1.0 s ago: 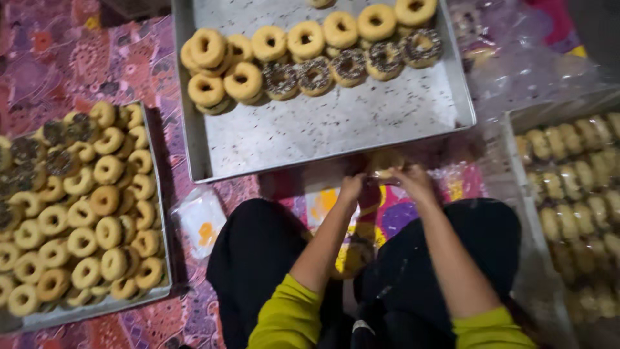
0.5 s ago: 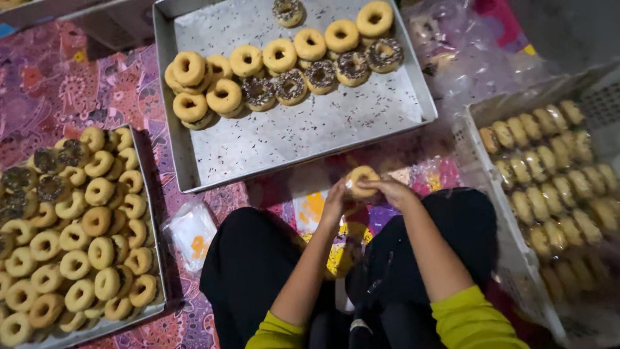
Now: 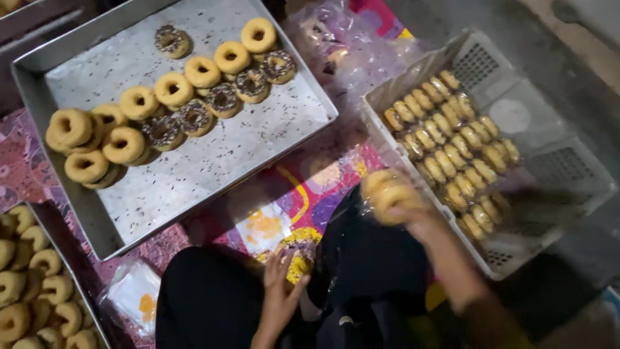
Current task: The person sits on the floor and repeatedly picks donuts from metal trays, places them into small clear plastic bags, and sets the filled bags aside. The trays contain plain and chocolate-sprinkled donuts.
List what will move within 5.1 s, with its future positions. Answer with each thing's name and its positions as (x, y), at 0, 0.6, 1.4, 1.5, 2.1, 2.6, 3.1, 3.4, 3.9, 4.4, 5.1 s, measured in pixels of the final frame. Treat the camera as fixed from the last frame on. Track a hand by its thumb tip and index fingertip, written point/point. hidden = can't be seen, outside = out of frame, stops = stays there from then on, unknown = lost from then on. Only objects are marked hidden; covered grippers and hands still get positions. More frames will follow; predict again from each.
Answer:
golden donut with chocolate-sprinkled side: (124, 145) (124, 145) (124, 145) (124, 145) (124, 145) (124, 145) (124, 145) (124, 145) (124, 145) (124, 145) (218, 264)
clear plastic bag with yellow print: (263, 226) (263, 226) (263, 226) (263, 226) (263, 226) (260, 245) (242, 243) (231, 270) (229, 283) (115, 302) (161, 261)
left hand: (303, 277)/(290, 254) (244, 315)/(226, 300) (253, 245)/(228, 226) (253, 245)/(228, 224) (251, 247)/(235, 227) (253, 251)/(240, 234) (245, 243)/(223, 235) (226, 246)/(233, 244) (213, 264)/(209, 260) (107, 301)/(124, 284) (153, 262)/(169, 240)
right hand: (390, 212)/(395, 173) (506, 178)/(523, 162) (227, 218)/(216, 205) (223, 220)/(210, 205) (229, 227)/(220, 213) (240, 236)/(236, 222) (244, 238)/(240, 235) (233, 269)/(223, 261) (237, 291)/(234, 278) (113, 214)/(107, 204) (227, 252)/(214, 246)

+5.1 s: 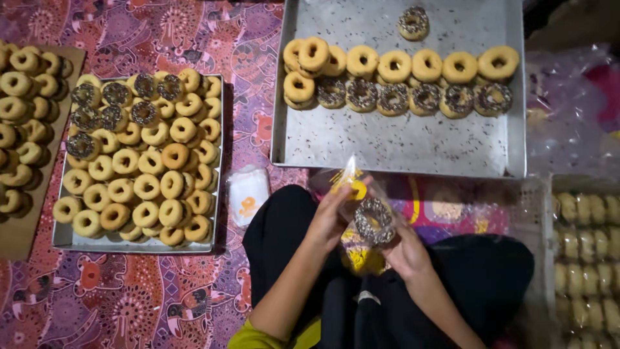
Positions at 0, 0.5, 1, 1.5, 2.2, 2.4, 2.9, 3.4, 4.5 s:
golden donut with chocolate-sprinkled side: (375, 221) (389, 223) (398, 286) (369, 270) (329, 243) (404, 198) (419, 195) stops
chocolate-sprinkled donut: (361, 95) (361, 95) (361, 95) (361, 95) (361, 95) (361, 95) (361, 95) (361, 95) (410, 239)
clear plastic bag with yellow print: (356, 192) (386, 215) (396, 281) (369, 271) (329, 243) (404, 198) (419, 195) stops
clear plastic bag with yellow print: (370, 211) (370, 211) (370, 211) (370, 211) (370, 211) (370, 211) (370, 211) (318, 201) (369, 196)
left hand: (349, 188)/(362, 177) (389, 223)/(390, 211) (388, 259)/(394, 259) (352, 238)/(370, 232) (316, 252)/(315, 244) (356, 228)/(348, 208) (355, 213)/(351, 193) (304, 194)/(319, 191) (347, 186)/(366, 181)
right hand: (395, 220)/(379, 204) (406, 244)/(417, 217) (413, 259)/(414, 248) (365, 265)/(363, 253) (346, 240)/(347, 232) (399, 209)/(402, 202) (354, 201)/(358, 201) (350, 191)/(350, 169) (408, 256)/(470, 241)

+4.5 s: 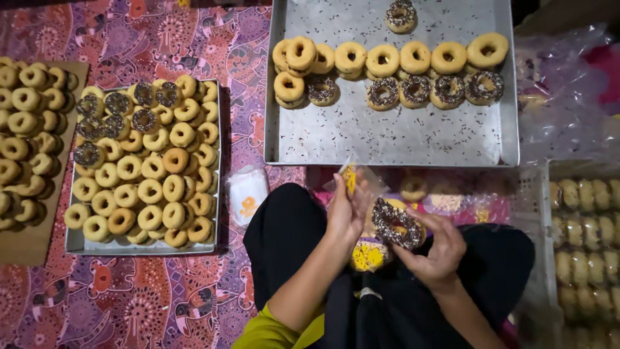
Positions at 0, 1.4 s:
chocolate-sprinkled donut: (396, 225) (399, 269)
clear plastic bag with yellow print: (356, 184) (395, 264)
left hand: (335, 175)/(354, 170) (394, 244)/(399, 247)
right hand: (393, 242)/(448, 223) (414, 243)/(414, 236)

